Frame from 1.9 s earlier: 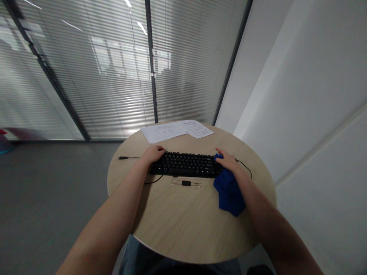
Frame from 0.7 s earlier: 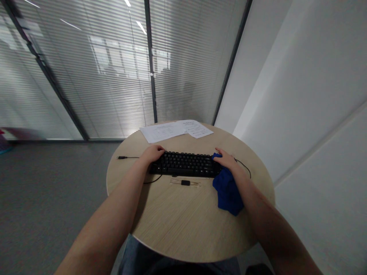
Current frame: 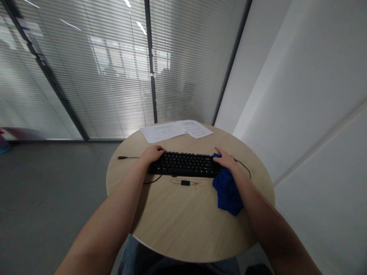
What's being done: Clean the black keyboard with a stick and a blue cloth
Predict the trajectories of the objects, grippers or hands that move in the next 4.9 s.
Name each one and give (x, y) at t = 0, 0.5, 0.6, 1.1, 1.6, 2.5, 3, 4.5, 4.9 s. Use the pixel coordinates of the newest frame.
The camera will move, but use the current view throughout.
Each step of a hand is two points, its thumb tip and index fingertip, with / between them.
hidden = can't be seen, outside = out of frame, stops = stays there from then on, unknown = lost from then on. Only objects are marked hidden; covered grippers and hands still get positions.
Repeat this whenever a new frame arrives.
right hand: (214, 158)/(215, 148) (213, 157)/(215, 150) (214, 157)/(215, 150) (215, 159)/(216, 149) (214, 158)/(215, 152) (223, 152)/(224, 156) (224, 151)/(223, 151) (217, 158)/(216, 150) (218, 159)/(216, 150)

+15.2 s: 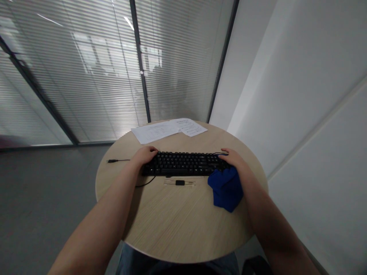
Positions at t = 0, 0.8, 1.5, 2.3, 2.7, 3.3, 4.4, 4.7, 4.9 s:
right hand: (220, 156)/(221, 150) (224, 157)/(222, 149) (226, 157)/(222, 149) (227, 158)/(223, 151) (226, 157)/(222, 151) (232, 151)/(230, 149) (229, 159)/(226, 152) stops

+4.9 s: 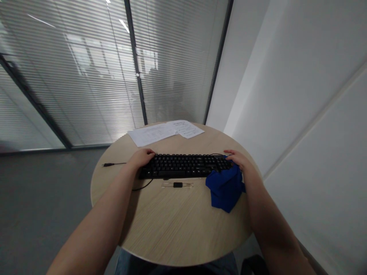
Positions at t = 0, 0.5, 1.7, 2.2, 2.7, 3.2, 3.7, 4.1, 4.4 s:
left hand: (154, 154)/(155, 155) (153, 154)/(155, 155) (154, 154)/(155, 155) (154, 154)/(155, 156) (154, 154)/(155, 156) (154, 154)/(155, 156) (154, 155)/(155, 155) (144, 149)/(146, 149) (144, 152)/(148, 152)

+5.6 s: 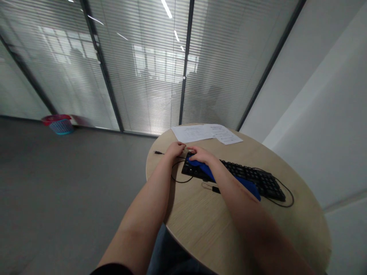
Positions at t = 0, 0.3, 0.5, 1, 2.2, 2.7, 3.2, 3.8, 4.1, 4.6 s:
blue cloth: (210, 171) (206, 170) (206, 170) (205, 170) (207, 170) (207, 171) (213, 175) (221, 181) (244, 187) (243, 187)
right hand: (189, 160)/(185, 148) (185, 160)/(184, 149) (187, 160)/(185, 148) (185, 160)/(186, 148) (194, 160)/(185, 150) (194, 159)/(187, 151) (200, 155)/(196, 154) (207, 159)/(204, 156) (202, 158)/(200, 158) (205, 157)/(202, 156)

